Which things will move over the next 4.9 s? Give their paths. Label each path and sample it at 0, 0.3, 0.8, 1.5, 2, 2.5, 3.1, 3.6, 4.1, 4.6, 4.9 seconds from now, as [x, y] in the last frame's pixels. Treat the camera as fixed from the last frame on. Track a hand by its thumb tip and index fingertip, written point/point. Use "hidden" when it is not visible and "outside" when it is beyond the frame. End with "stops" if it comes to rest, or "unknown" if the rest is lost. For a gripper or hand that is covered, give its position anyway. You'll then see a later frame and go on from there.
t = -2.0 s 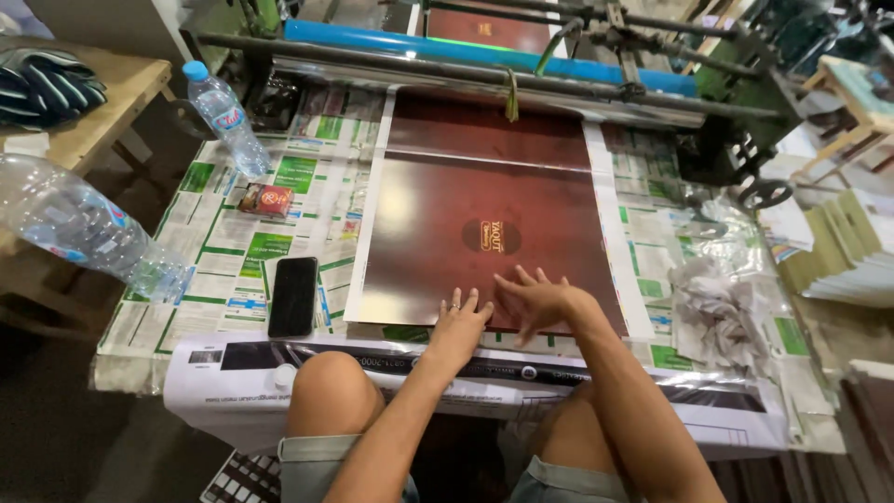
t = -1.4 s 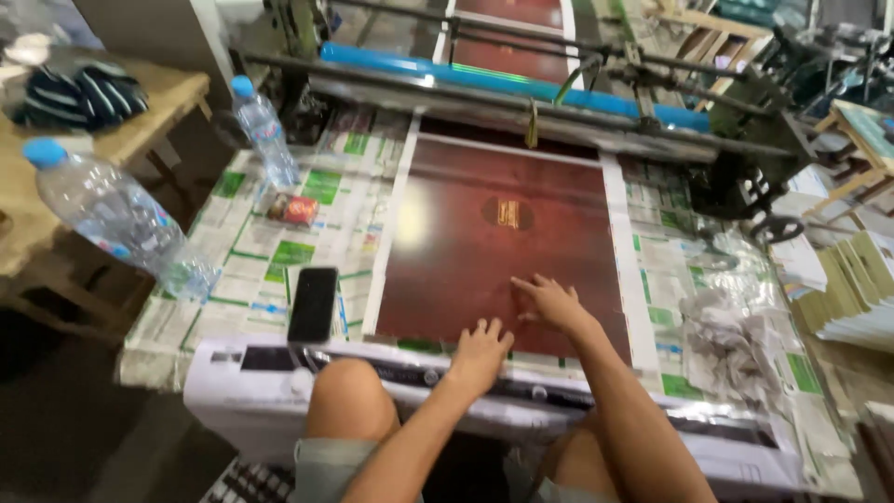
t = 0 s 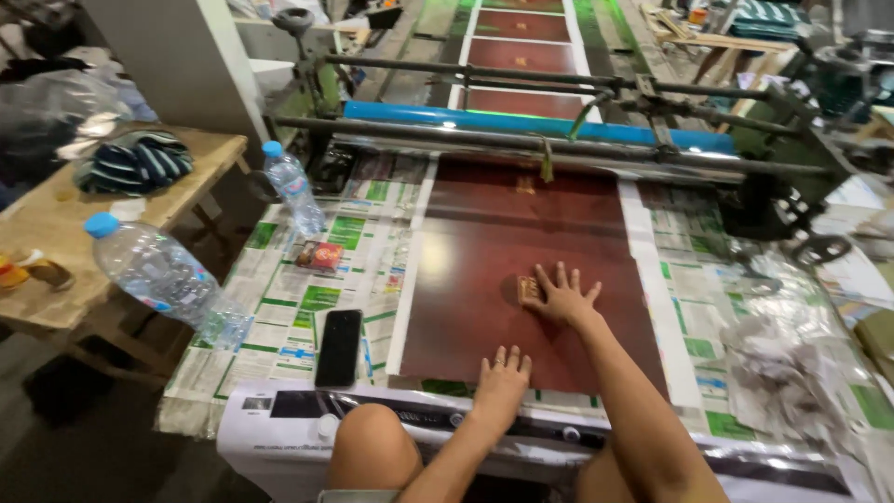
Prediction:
dark red printed sheet with gold logo: [528, 291] [520, 293] [528, 254] [529, 222] [523, 200] [465, 198] [465, 198] [465, 198] hidden hidden hidden
dark red printed sheet with gold logo: hidden hidden [526, 301] [526, 301] [526, 301] [518, 298] [522, 275] [542, 231] [533, 211] [525, 194] [524, 184]
left hand: [517, 382]/[524, 355] [512, 362]/[523, 334] [520, 389]/[528, 360] [521, 375]/[525, 348] [518, 378]/[524, 351] [514, 375]/[520, 352] [525, 404]/[527, 385] [527, 377]/[534, 354] [523, 380]/[531, 357] stops
right hand: [524, 300]/[539, 265] [555, 374]/[538, 333] [561, 360]/[548, 316] [532, 316]/[537, 283] [522, 285]/[530, 258] [540, 368]/[532, 317] [556, 352]/[542, 328] [539, 340]/[541, 296] [529, 304]/[536, 271] [528, 277]/[535, 251] [527, 305]/[540, 271]

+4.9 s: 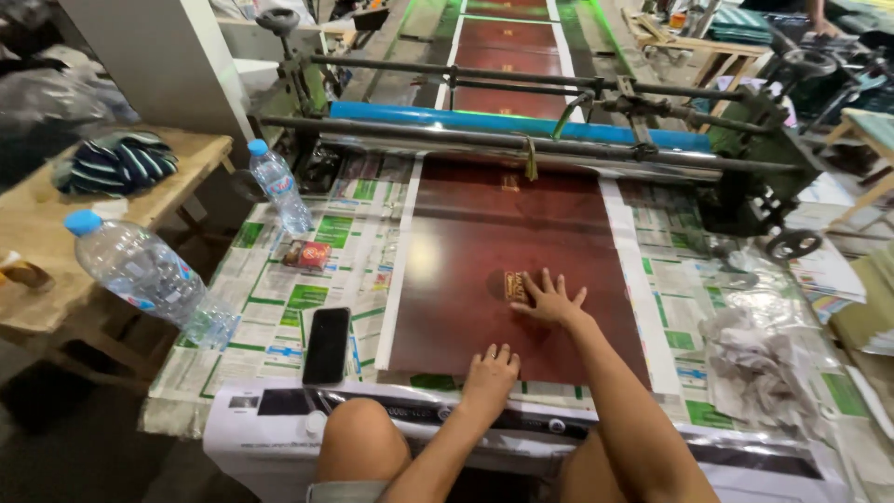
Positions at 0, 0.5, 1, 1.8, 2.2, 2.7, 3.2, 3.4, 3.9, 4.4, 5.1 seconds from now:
dark red printed sheet with gold logo: [515, 286] [518, 266] [515, 258] [506, 212] [503, 198] [504, 182] [504, 182] [504, 182] hidden hidden hidden
dark red printed sheet with gold logo: hidden [462, 371] [462, 371] [462, 371] [462, 371] [502, 291] [506, 314] [509, 308] [517, 290] [514, 259] [510, 231]
left hand: [506, 373]/[511, 355] [538, 388]/[546, 367] [524, 401]/[525, 378] [517, 384]/[526, 360] [512, 378]/[520, 348] [508, 372]/[513, 350] [509, 357]/[513, 350] [519, 357]/[519, 351] [557, 394]/[564, 386] [517, 377]/[524, 353] [515, 374]/[522, 351]
right hand: [512, 303]/[525, 271] [560, 318]/[546, 301] [528, 375]/[523, 328] [509, 299]/[514, 269] [506, 282]/[512, 254] [535, 366]/[522, 312] [564, 361]/[545, 343] [567, 370]/[550, 344] [561, 341]/[550, 328] [552, 317]/[541, 305] [528, 325]/[532, 294]

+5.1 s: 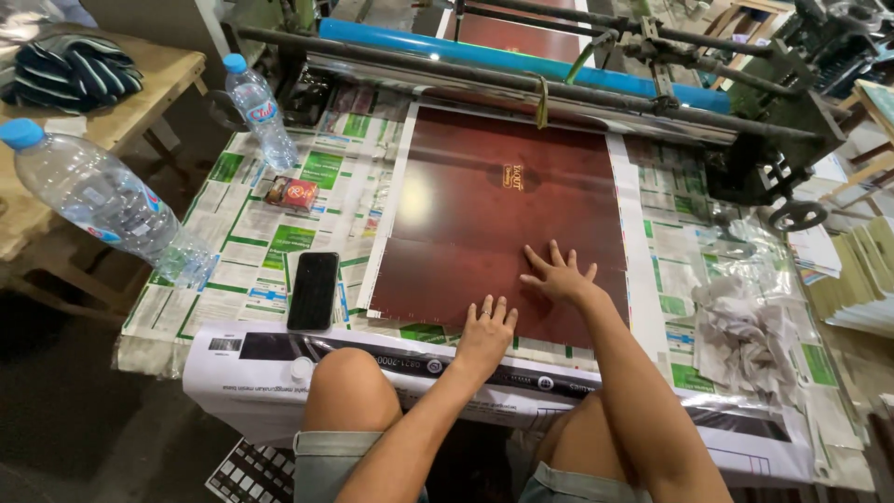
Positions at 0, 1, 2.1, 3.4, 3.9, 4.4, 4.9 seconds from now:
dark red printed sheet with gold logo: [514, 177] [513, 140] [514, 124] hidden hidden hidden hidden
dark red printed sheet with gold logo: [482, 279] [482, 279] [507, 209] [510, 155] [512, 131] stops
dark red printed sheet with gold logo: hidden hidden [512, 242] [512, 242] [512, 242] [517, 222] [518, 209]
left hand: [503, 328]/[512, 306] [499, 332]/[510, 306] [502, 349]/[508, 318] [495, 331]/[505, 303] [495, 326]/[503, 302] [530, 322]/[542, 302] [504, 346]/[510, 328]
right hand: [520, 280]/[526, 249] [518, 235]/[529, 206] [533, 302]/[525, 271] [512, 254]/[522, 224] [513, 255]/[528, 221] [564, 273]/[550, 255] [534, 322]/[522, 285]

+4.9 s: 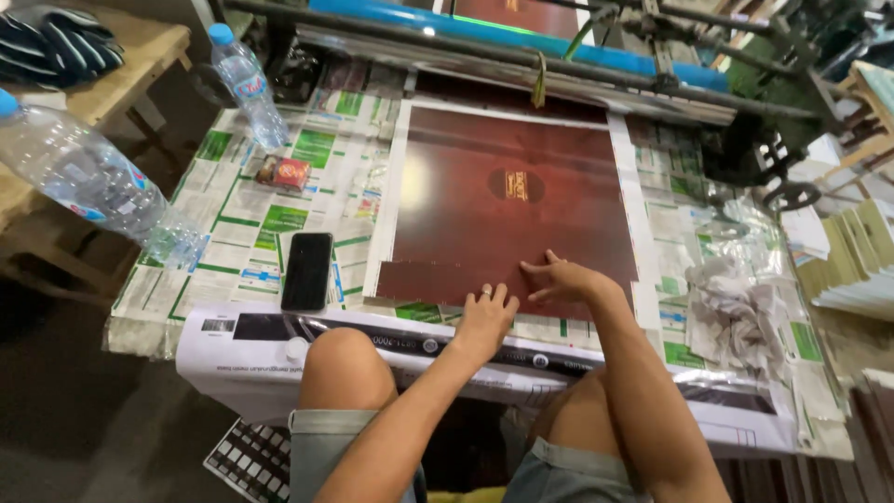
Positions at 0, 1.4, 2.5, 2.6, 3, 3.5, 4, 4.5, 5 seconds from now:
dark red printed sheet with gold logo: [515, 186] [511, 126] [512, 93] [512, 93] hidden hidden hidden hidden hidden
dark red printed sheet with gold logo: [454, 284] [454, 284] [511, 184] [512, 190] [516, 165] [513, 146] [514, 135] [515, 113] [515, 113]
dark red printed sheet with gold logo: hidden hidden [455, 279] [455, 279] [455, 279] [455, 279] [455, 279] [455, 279] [507, 218]
left hand: [501, 323]/[507, 305] [494, 309]/[504, 282] [494, 319]/[501, 300] [493, 318]/[500, 301] [498, 316]/[502, 300] [493, 316]/[503, 293] [493, 315]/[502, 296] [489, 307]/[499, 276] [503, 291]/[512, 267]
right hand: [530, 299]/[518, 263] [504, 223]/[513, 193] [535, 289]/[515, 259] [531, 297]/[520, 262] [516, 288]/[517, 243] [511, 261]/[518, 222] [509, 245]/[517, 207] [507, 219]/[522, 190] [537, 303]/[525, 275]

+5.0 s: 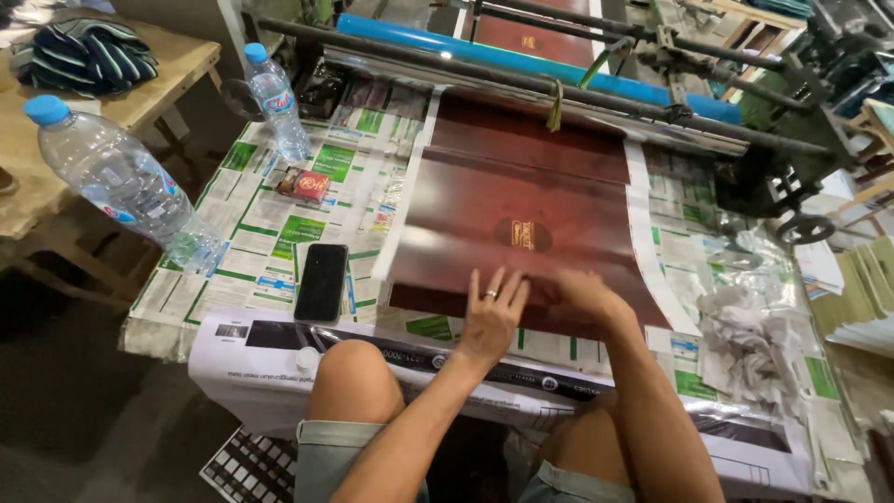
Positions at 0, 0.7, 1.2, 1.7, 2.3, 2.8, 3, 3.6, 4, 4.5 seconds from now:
dark red printed sheet with gold logo: [522, 235] [527, 193] [528, 171] [529, 148] [532, 140] [527, 126] [527, 126] [527, 126] hidden hidden
dark red printed sheet with gold logo: [433, 300] [433, 300] [433, 300] [433, 300] [433, 300] [517, 223] [528, 206] [528, 198] [530, 173] [530, 150]
left hand: [514, 306]/[523, 283] [517, 346]/[521, 316] [517, 352]/[521, 317] [515, 346]/[521, 313] [509, 332]/[519, 305] [495, 297]/[511, 275] [531, 306]/[542, 285] [509, 330]/[513, 310] stops
right hand: [548, 319]/[536, 291] [527, 311]/[531, 266] [516, 268]/[529, 239] [507, 242]/[524, 214] [511, 232]/[529, 202] [530, 327]/[510, 271] [562, 253]/[549, 235] [530, 308]/[531, 266] [526, 272]/[533, 238] [524, 239]/[534, 212]

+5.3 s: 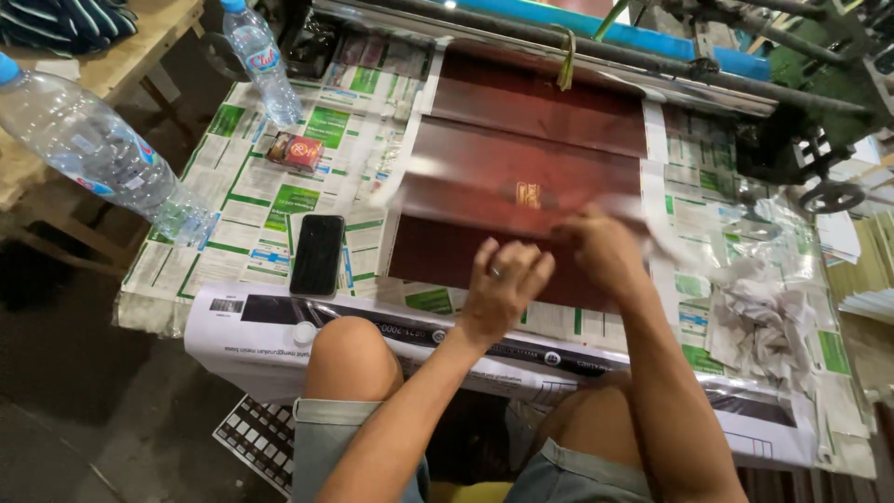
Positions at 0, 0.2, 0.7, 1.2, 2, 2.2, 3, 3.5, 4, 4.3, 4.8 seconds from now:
dark red printed sheet with gold logo: [528, 194] [539, 170] [533, 169] [539, 145] [543, 103] [553, 96] [553, 96] hidden hidden hidden hidden
dark red printed sheet with gold logo: [454, 256] [454, 256] [454, 256] [454, 256] [454, 256] [454, 256] [548, 191] [539, 170] [541, 143] [540, 130] [541, 102]
left hand: [526, 283]/[541, 259] [522, 315]/[530, 280] [510, 316]/[517, 284] [510, 316]/[520, 284] [507, 304]/[518, 279] [503, 304]/[517, 280] [512, 325]/[523, 294] [512, 322]/[522, 289] [514, 324]/[523, 289] [515, 323]/[524, 288] [504, 306]/[515, 283]
right hand: [578, 252]/[555, 225] [565, 248]/[552, 226] [528, 292]/[528, 253] [526, 255]/[536, 216] [526, 209]/[541, 180] [526, 248]/[539, 216] [550, 283]/[537, 253] [524, 309]/[527, 247] [521, 252]/[529, 216] [518, 233]/[530, 201] [514, 230]/[532, 198]

